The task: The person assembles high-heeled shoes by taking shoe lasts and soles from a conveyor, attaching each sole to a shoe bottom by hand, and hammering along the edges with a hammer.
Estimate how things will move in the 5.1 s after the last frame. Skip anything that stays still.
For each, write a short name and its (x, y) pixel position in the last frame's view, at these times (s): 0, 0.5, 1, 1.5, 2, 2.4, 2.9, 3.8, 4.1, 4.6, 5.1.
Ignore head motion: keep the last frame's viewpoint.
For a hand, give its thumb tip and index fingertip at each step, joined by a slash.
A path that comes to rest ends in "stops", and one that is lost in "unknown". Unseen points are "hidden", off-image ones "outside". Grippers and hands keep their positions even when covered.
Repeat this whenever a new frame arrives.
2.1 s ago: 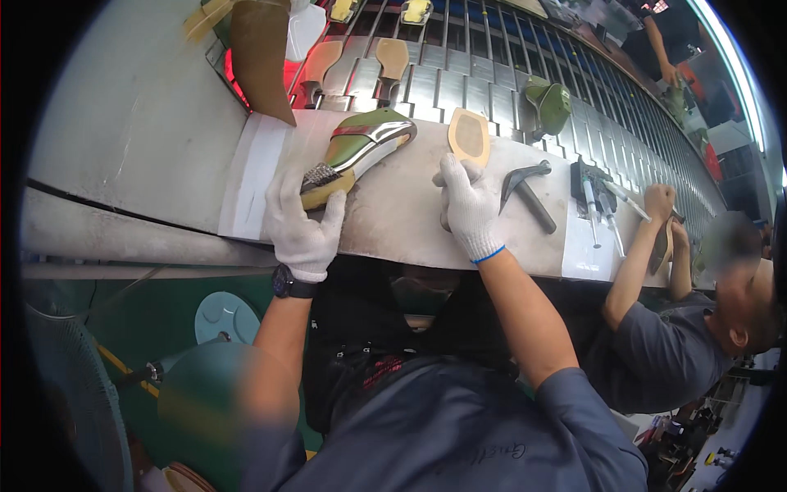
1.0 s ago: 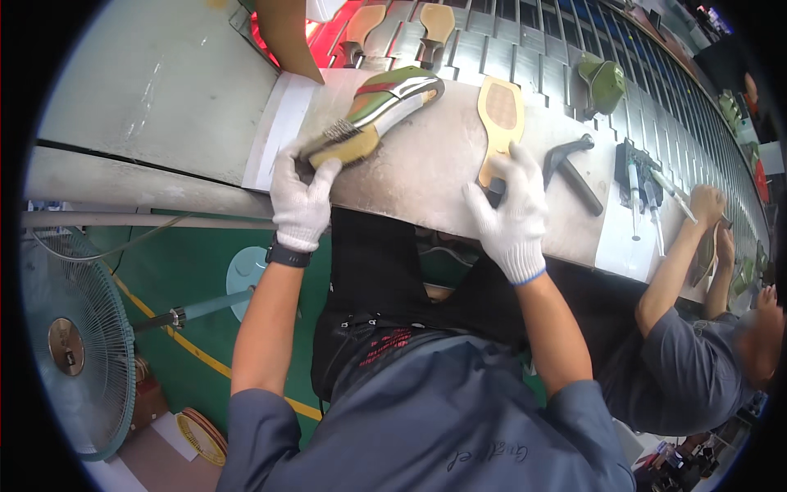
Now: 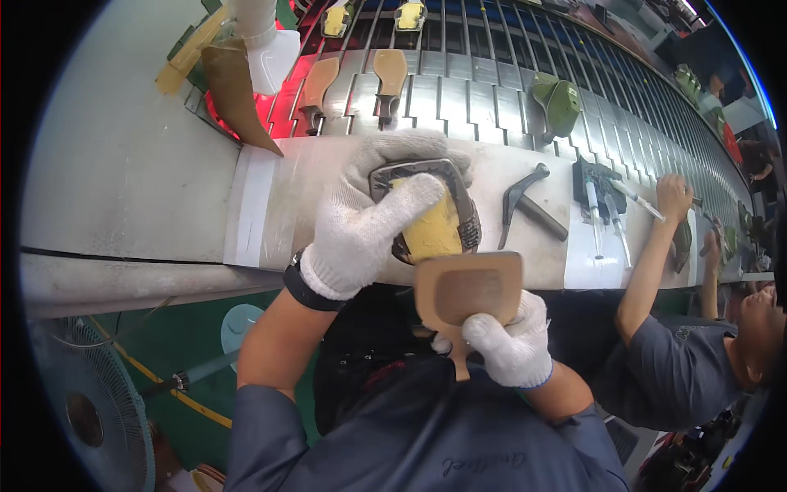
green high-heeled shoe on last: (428, 215) (419, 194) (415, 192) (409, 185) (412, 200) (421, 208) (424, 179) (379, 234) (367, 232) (374, 241) (407, 244)
tan shoe sole: (467, 299) (445, 249) (441, 246) (446, 237) (463, 212) (472, 193) (446, 238) (360, 272) (325, 249) (359, 273) (431, 225)
left hand: (427, 170)/(436, 142) (441, 255)/(450, 157) (444, 255)/(449, 163) (432, 223)/(457, 167) (381, 113)/(461, 119) (413, 113)/(454, 102) (396, 202)/(413, 162) (334, 205)/(326, 196) (358, 240)/(318, 181) (328, 206)/(312, 160) (325, 183)/(365, 178)
right hand: (465, 309)/(443, 306) (453, 277)/(428, 275) (452, 277)/(427, 282) (456, 268)/(432, 269) (473, 220)/(446, 224) (482, 197)/(459, 198) (460, 255)/(432, 268) (380, 309)/(393, 294) (370, 299)/(383, 295) (379, 305)/(401, 286) (517, 219)/(506, 200)

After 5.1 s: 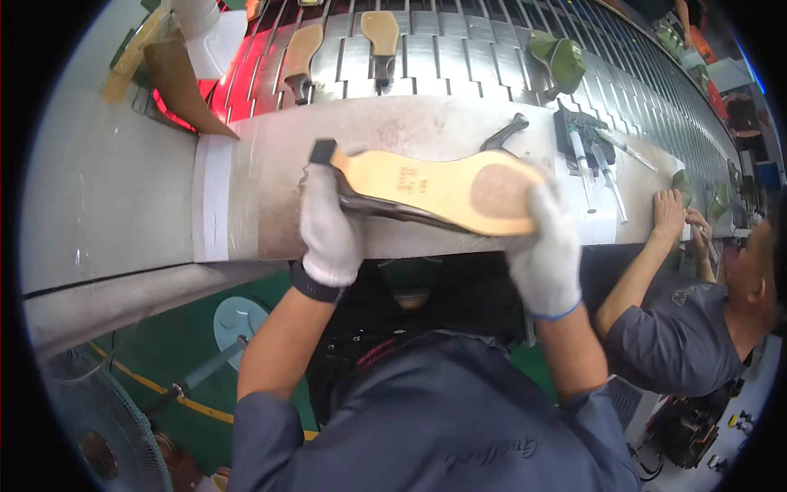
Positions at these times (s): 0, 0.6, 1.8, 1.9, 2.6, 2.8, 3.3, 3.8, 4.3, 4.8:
green high-heeled shoe on last: (412, 214) (352, 229) (366, 202) (369, 203) (370, 216) (371, 214) (380, 213) (388, 208) (368, 198) (385, 192)
tan shoe sole: (437, 191) (372, 257) (356, 231) (357, 232) (397, 216) (400, 219) (409, 217) (413, 191) (388, 189) (396, 220)
left hand: (308, 153)/(352, 142) (323, 126)/(367, 142) (316, 118)/(343, 124) (318, 118)/(344, 123) (386, 106)/(400, 112) (392, 105)/(405, 111) (398, 101)/(410, 105) (411, 100)/(417, 102) (349, 127)/(346, 107) (383, 249)/(350, 190)
right hand: (535, 181)/(517, 159) (376, 223)/(348, 177) (376, 175)/(378, 149) (380, 180)/(381, 152) (388, 167)/(408, 174) (380, 160)/(400, 172) (383, 162)/(399, 143) (385, 203)/(414, 138) (378, 178)/(393, 148) (414, 206)/(415, 140)

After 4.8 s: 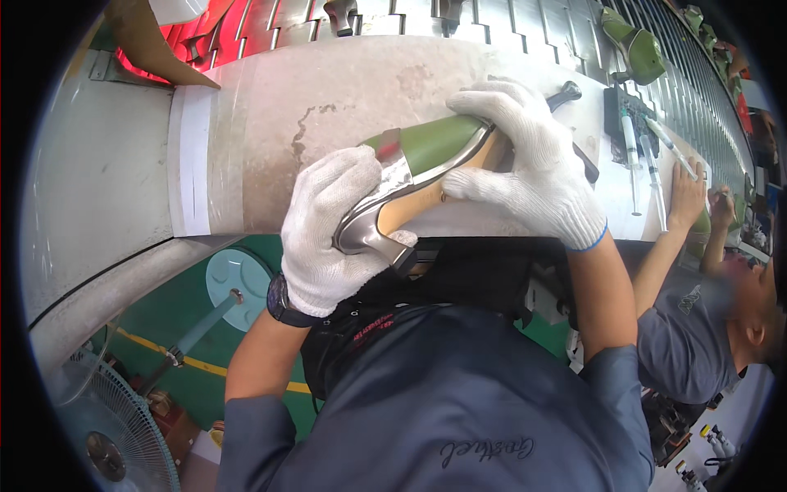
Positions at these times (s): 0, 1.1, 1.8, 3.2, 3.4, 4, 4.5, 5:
green high-heeled shoe on last: (418, 160) (413, 168) (441, 148) (484, 135) (486, 131) (493, 136) (489, 139) (472, 144)
tan shoe sole: (430, 197) (454, 194) (472, 170) (508, 111) (510, 105) (506, 132) (513, 101) (498, 151)
cobbler's hammer: (568, 123) (568, 123) (547, 127) (563, 178) (577, 165) (593, 105) (590, 137) (499, 247)
left hand: (408, 230)/(373, 157) (410, 229)/(398, 184) (426, 195)/(405, 111) (471, 169)/(500, 78) (472, 169)/(505, 80) (468, 180)/(494, 79) (468, 175)/(488, 78) (455, 171)/(481, 84)
right hand: (453, 180)/(461, 96) (426, 215)/(443, 125) (553, 135)/(555, 106) (554, 165)/(530, 142) (542, 162)/(540, 130) (550, 101)/(543, 85) (535, 132)/(533, 114) (467, 217)/(481, 191)

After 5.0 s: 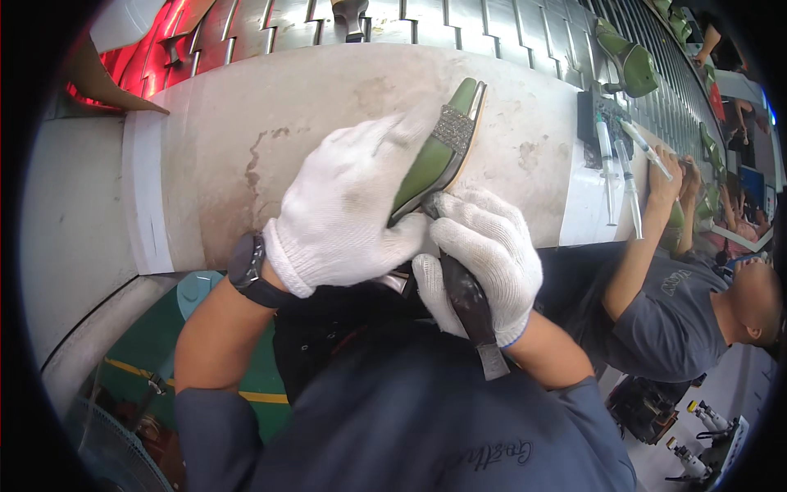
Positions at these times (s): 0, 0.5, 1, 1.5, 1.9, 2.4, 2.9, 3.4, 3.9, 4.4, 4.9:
green high-heeled shoe on last: (430, 166) (410, 172) (421, 168) (437, 149) (438, 146) (426, 172) (513, 271) (388, 287) (352, 168) stops
tan shoe sole: (460, 172) (440, 196) (431, 208) (463, 145) (461, 135) (496, 176) (446, 182) (419, 186) (403, 189) (390, 172) (397, 179)
cobbler's hammer: (462, 285) (466, 289) (454, 297) (608, 209) (568, 153) (545, 158) (646, 383) (628, 400) (511, 263) (527, 363) (498, 320)
left hand: (414, 195)/(440, 98) (380, 171)/(395, 116) (389, 176)/(408, 119) (458, 180)/(431, 88) (460, 173)/(442, 105) (505, 202)/outside (543, 268)/(610, 175) (487, 328)/(547, 295) (424, 234)/(401, 200) (412, 237)/(403, 208) (405, 238)/(410, 222)
right hand: (428, 246)/(441, 221) (421, 256)/(432, 233) (411, 282)/(412, 258) (576, 192)/(574, 160) (510, 133)/(497, 114) (524, 119)/(502, 118) (583, 423)/(619, 334) (584, 446)/(586, 371) (468, 251)/(454, 234) (472, 361)/(474, 316) (445, 322)/(456, 278)

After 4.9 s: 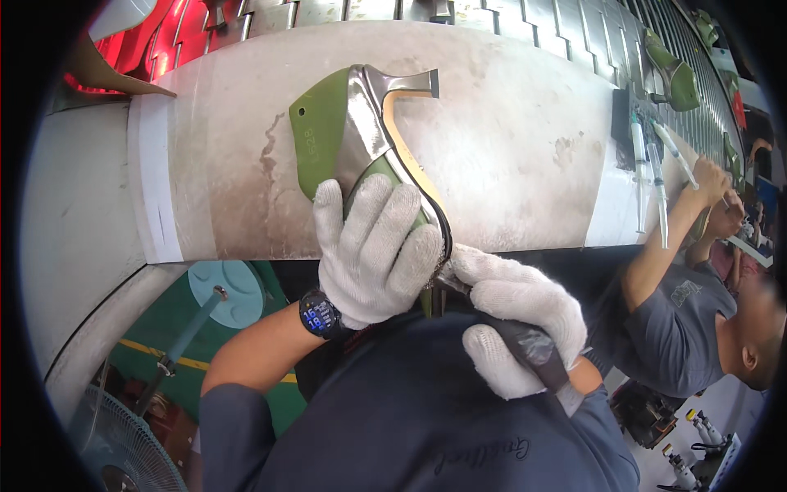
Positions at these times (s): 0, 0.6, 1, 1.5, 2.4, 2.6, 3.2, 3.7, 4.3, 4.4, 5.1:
green high-heeled shoe on last: (365, 157) (368, 158) (367, 161) (367, 175) (385, 194) (391, 195) (397, 197) (418, 210) (427, 200) (427, 197) (396, 177)
tan shoe sole: (418, 172) (422, 169) (417, 175) (418, 184) (413, 164) (431, 197) (437, 192) (458, 214) (469, 218) (473, 236) (458, 202)
cobbler's hammer: (516, 335) (541, 295) (532, 298) (553, 221) (515, 146) (503, 136) (505, 114) (642, 226) (642, 266) (544, 217) (551, 153)
left hand: (424, 235)/(431, 222) (425, 225)/(433, 212) (425, 229)/(428, 224) (427, 240)/(437, 235) (383, 234)/(372, 85) (390, 239)/(378, 87) (392, 234)/(384, 88) (410, 220)/(457, 162) (419, 221)/(468, 159) (426, 220)/(467, 155) (419, 181)/(423, 107)
right hand: (461, 331)/(477, 290) (486, 298)/(488, 269) (481, 302)/(489, 264) (502, 229)/(478, 192) (516, 70)/(478, 95) (512, 67)/(471, 80) (478, 39)/(457, 66) (674, 214)/(637, 178) (691, 299)/(695, 265) (571, 216)/(535, 193) (574, 174)/(581, 123)

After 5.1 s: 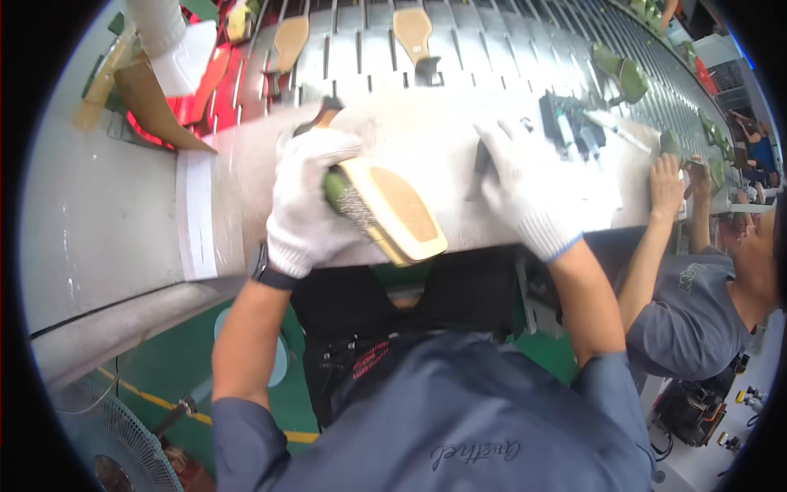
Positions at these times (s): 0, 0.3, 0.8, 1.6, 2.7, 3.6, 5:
green high-heeled shoe on last: (348, 197) (398, 111) (502, 32) (520, 36) stops
cobbler's hammer: (484, 166) (506, 155) stops
tan shoe sole: (287, 49) (287, 49) (287, 49) (287, 49) (382, 89) (397, 99) (454, 222)
tan shoe sole: (414, 39) (414, 39) (414, 39) (459, 31) (487, 39) stops
green shoe on last with yellow bottom: hidden outside outside outside outside (282, 154) (251, 197)
left hand: (367, 200)/(346, 144) (403, 188)/(399, 171) (411, 224)/(405, 186) (368, 168)/(351, 130) outside (257, 194)/(226, 180) (206, 178)/(178, 126)
right hand: (493, 170)/(479, 127) (412, 212)/(457, 122) (493, 45)/(520, 42) (467, 52)/(468, 49) (405, 114)/(411, 107) (399, 181)/(402, 169) (493, 281)/(485, 253)

